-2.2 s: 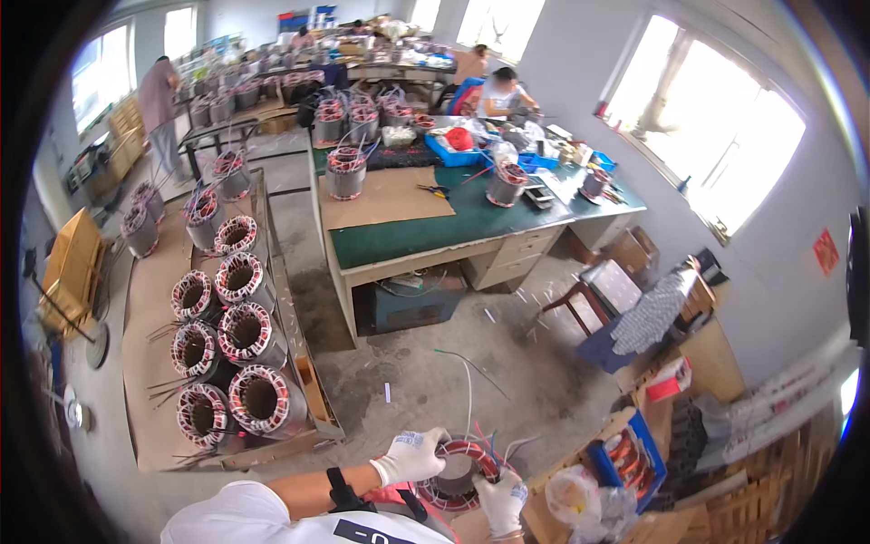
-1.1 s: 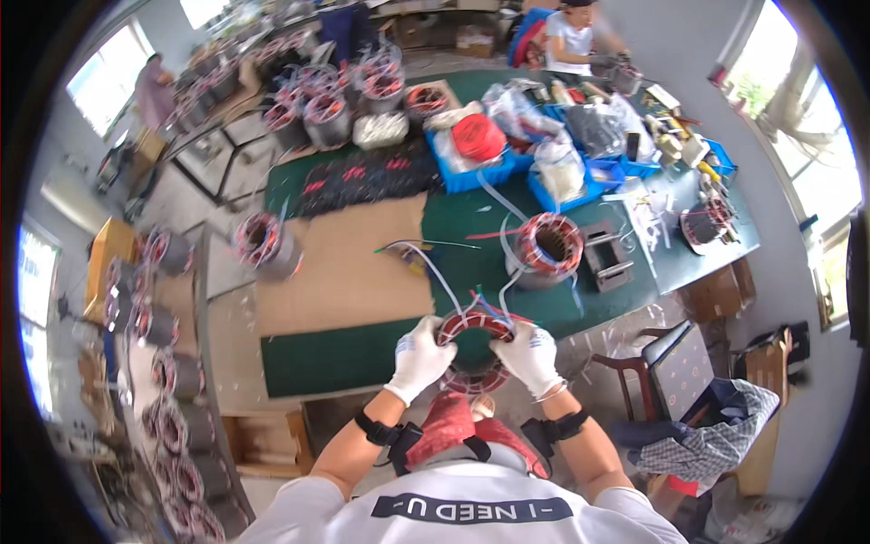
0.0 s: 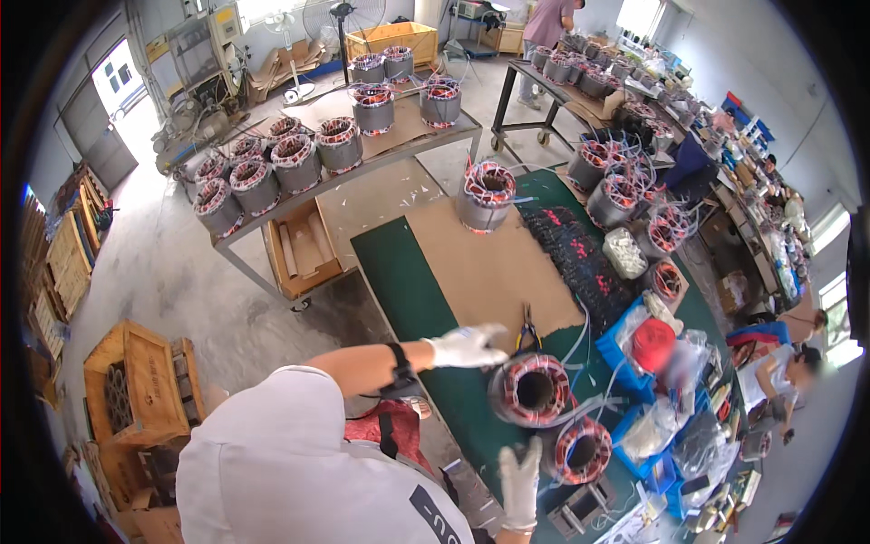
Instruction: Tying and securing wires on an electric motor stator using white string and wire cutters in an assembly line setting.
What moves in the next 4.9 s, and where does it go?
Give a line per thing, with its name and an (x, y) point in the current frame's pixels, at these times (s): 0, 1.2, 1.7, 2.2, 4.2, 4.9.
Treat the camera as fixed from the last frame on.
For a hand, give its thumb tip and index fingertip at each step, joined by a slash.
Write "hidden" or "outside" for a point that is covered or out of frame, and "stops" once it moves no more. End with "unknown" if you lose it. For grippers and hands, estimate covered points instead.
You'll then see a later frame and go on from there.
left hand: (502, 358)/(500, 333) outside outside outside unknown
right hand: (505, 451)/(531, 438) outside outside outside (701, 537)/(707, 531) unknown

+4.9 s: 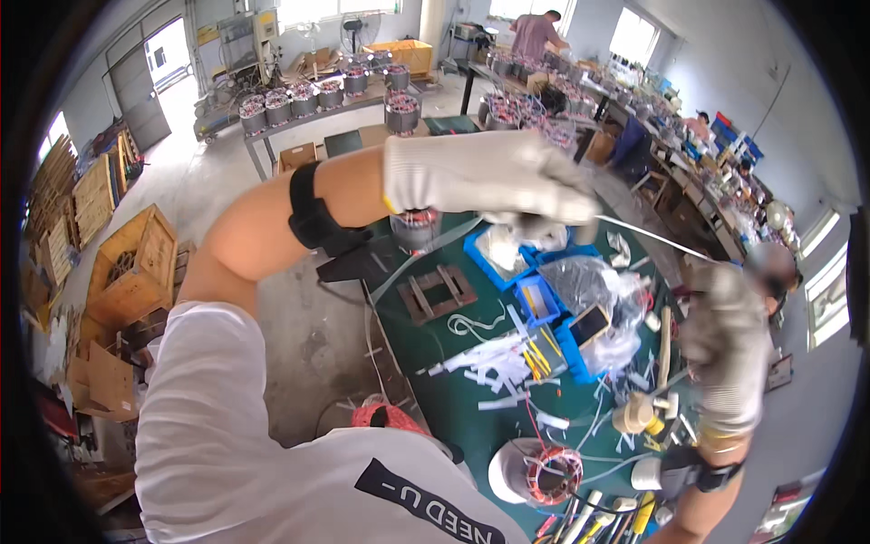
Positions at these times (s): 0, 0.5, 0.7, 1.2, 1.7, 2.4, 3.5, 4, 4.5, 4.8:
long white string: (646, 234) (621, 200) (612, 189) (593, 167) (556, 249) (547, 481) (602, 514) (707, 282) (466, 441) (476, 448)
left hand: (591, 205)/(564, 230) (312, 110)/(313, 122) (397, 169)/(429, 96) (430, 136)/(432, 163) (281, 138)/(283, 138) (272, 294)/(266, 288) (404, 326)/(400, 304) (568, 315)/(572, 315) (273, 303)/(273, 304) (277, 303)/(277, 298)
right hand: (711, 295)/(684, 302) (816, 304)/(810, 303) (717, 235)/(710, 229) (850, 270)/(843, 270) (822, 414)/(820, 414) (748, 461)/(747, 461) unknown

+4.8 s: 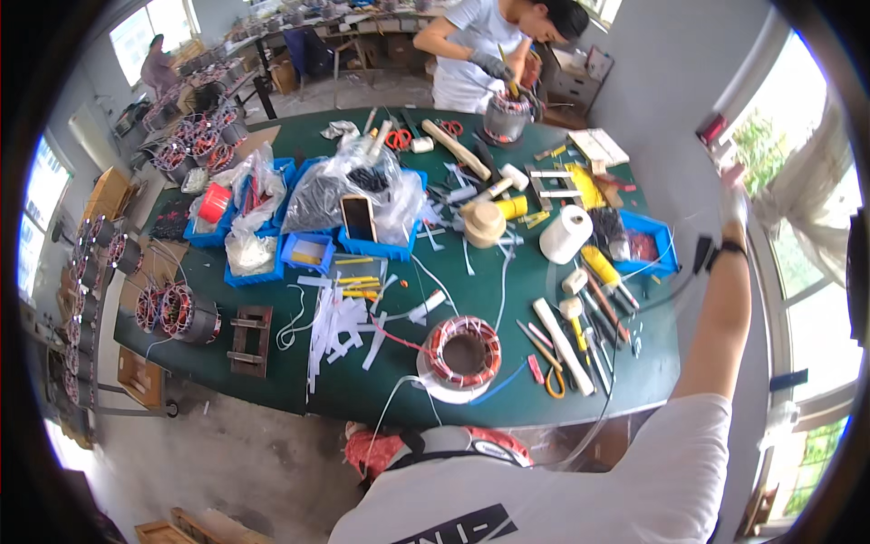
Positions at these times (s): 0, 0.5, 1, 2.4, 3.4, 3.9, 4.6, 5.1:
long white string: (387, 408) (539, 330) (489, 327) (489, 338) (532, 267) (390, 234) (293, 355) (236, 432)
yellow-handled scissors: (549, 369) (549, 369) (549, 369) (577, 354) (671, 364) (564, 372) stops
left hand: (213, 478)/(210, 475) (540, 305)/(529, 307) (470, 301)/(466, 322) (448, 383)/(455, 376) (541, 69)/(537, 93) (303, 23)/(326, 40) (62, 252)/(70, 230) (80, 382)/(83, 384)
right hand: (723, 182)/(727, 180) (551, 281)/(538, 252) (581, 370)/(588, 358) (591, 376)/(540, 391) (669, 378)/(641, 378) (572, 367)/(582, 364) (526, 424)/(513, 419) (448, 386)/(476, 382)

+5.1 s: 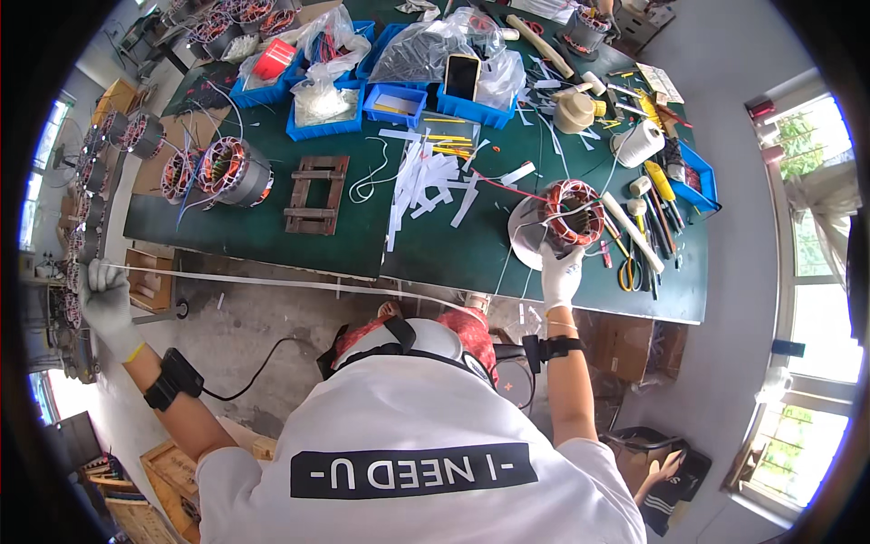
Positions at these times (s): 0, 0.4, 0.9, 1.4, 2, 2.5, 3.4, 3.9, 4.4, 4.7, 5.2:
long white string: (326, 286) (245, 271) (542, 323) (619, 401) hidden hidden hidden hidden hidden hidden hidden
short piece of white string: (367, 181) (367, 181) (367, 181) (382, 163) (375, 235) (316, 176) (312, 191) (388, 242) (571, 316) (502, 256) (460, 240)
thin metal lacing needle: hidden hidden hidden hidden (362, 204) (303, 173) (303, 176) (345, 181) (487, 211) (501, 166) (454, 182)
left hand: (85, 270)/(89, 272) (108, 286)/(110, 262) (212, 231)/(227, 230) (372, 183)/(372, 185) (362, 221)/(360, 231) (312, 182)/(320, 183) (287, 181)/(297, 186) (346, 197)/(351, 210) (489, 231)/(491, 239) (505, 186)/(508, 196) (455, 210)/(455, 216)
right hand: (546, 249)/(568, 250) (569, 234)/(561, 240) (664, 326)/(652, 313) (727, 446)/(725, 448) (445, 92)/(475, 94) (453, 82)/(481, 92) (446, 84)/(494, 88) (425, 241)/(424, 261) (656, 340)/(657, 337) (553, 299)/(563, 277) (611, 239)/(614, 228)

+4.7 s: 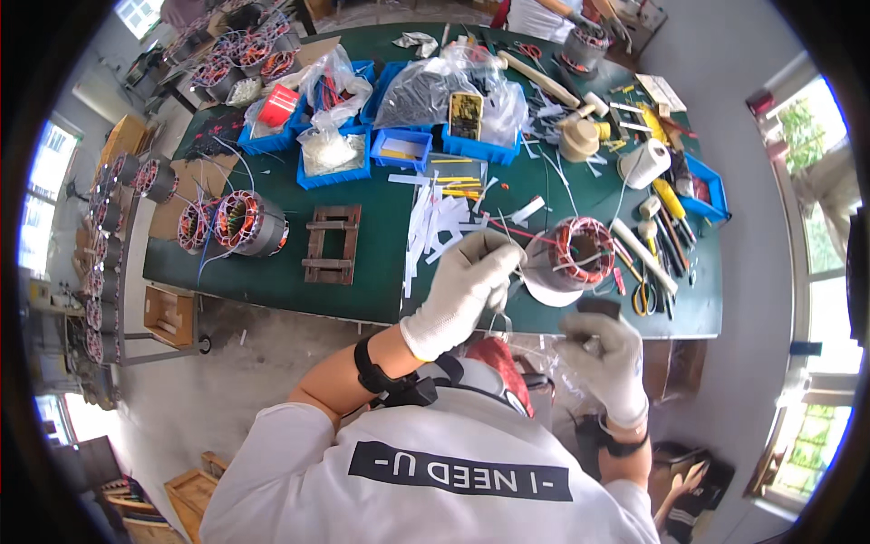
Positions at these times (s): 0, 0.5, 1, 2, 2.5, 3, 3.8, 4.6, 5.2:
long white string: hidden hidden hidden (605, 289) (473, 286) (468, 295) (481, 305) (463, 315) (365, 283)
short piece of white string: (510, 320) (469, 305) (653, 334) hidden hidden hidden hidden hidden hidden
thin metal lacing needle: (506, 231) (462, 248) (421, 267) (584, 240) (454, 245) (471, 253) (472, 245) (475, 264) (198, 248)
left hand: (510, 252)/(514, 261) (465, 276)/(465, 281) (427, 280)/(423, 287) (574, 281)/(586, 276) (454, 253)/(465, 271) (453, 262)/(455, 257) (468, 264)/(479, 249) (469, 278)/(467, 264) (202, 256)/(200, 256)
right hand: (561, 352)/(570, 330) (615, 294)/(617, 283) (815, 352)/(813, 351) (638, 319)/(644, 279) (599, 293)/(575, 275) (479, 260)/(472, 260) (484, 242)/(477, 239) (484, 259)/(481, 250) (568, 355)/(570, 350)

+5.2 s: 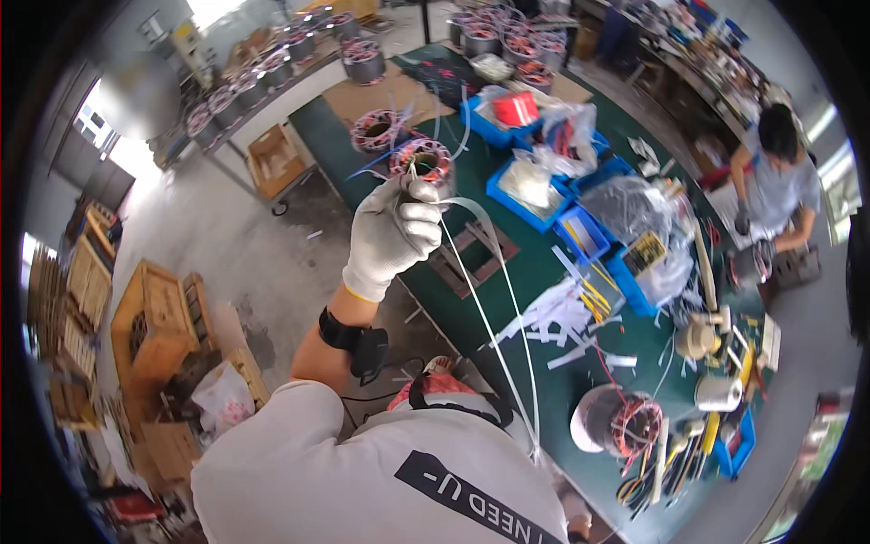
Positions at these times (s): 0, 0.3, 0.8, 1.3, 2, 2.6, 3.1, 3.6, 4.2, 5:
long white string: (492, 320) (511, 399) (495, 398) (352, 331) (431, 341) (383, 304) (462, 450) (488, 412) (526, 385) (483, 404)
left hand: (406, 181)/(410, 182) (547, 361)/(551, 356) (448, 373)/(439, 375) (290, 283)/(286, 277) (362, 303)/(371, 312) (353, 271)/(356, 272) (503, 410)/(493, 401) (463, 343)/(490, 351) (496, 338)/(504, 359) (494, 376)/(495, 361)
right hand: (554, 486)/(557, 482) (560, 436)/(576, 403) (586, 434)/(616, 347) (673, 439)/(690, 430) (603, 451)/(610, 433) (632, 486)/(650, 474) (491, 414)/(521, 387) (593, 401)/(591, 394) (615, 360)/(612, 353) (524, 391)/(528, 391)

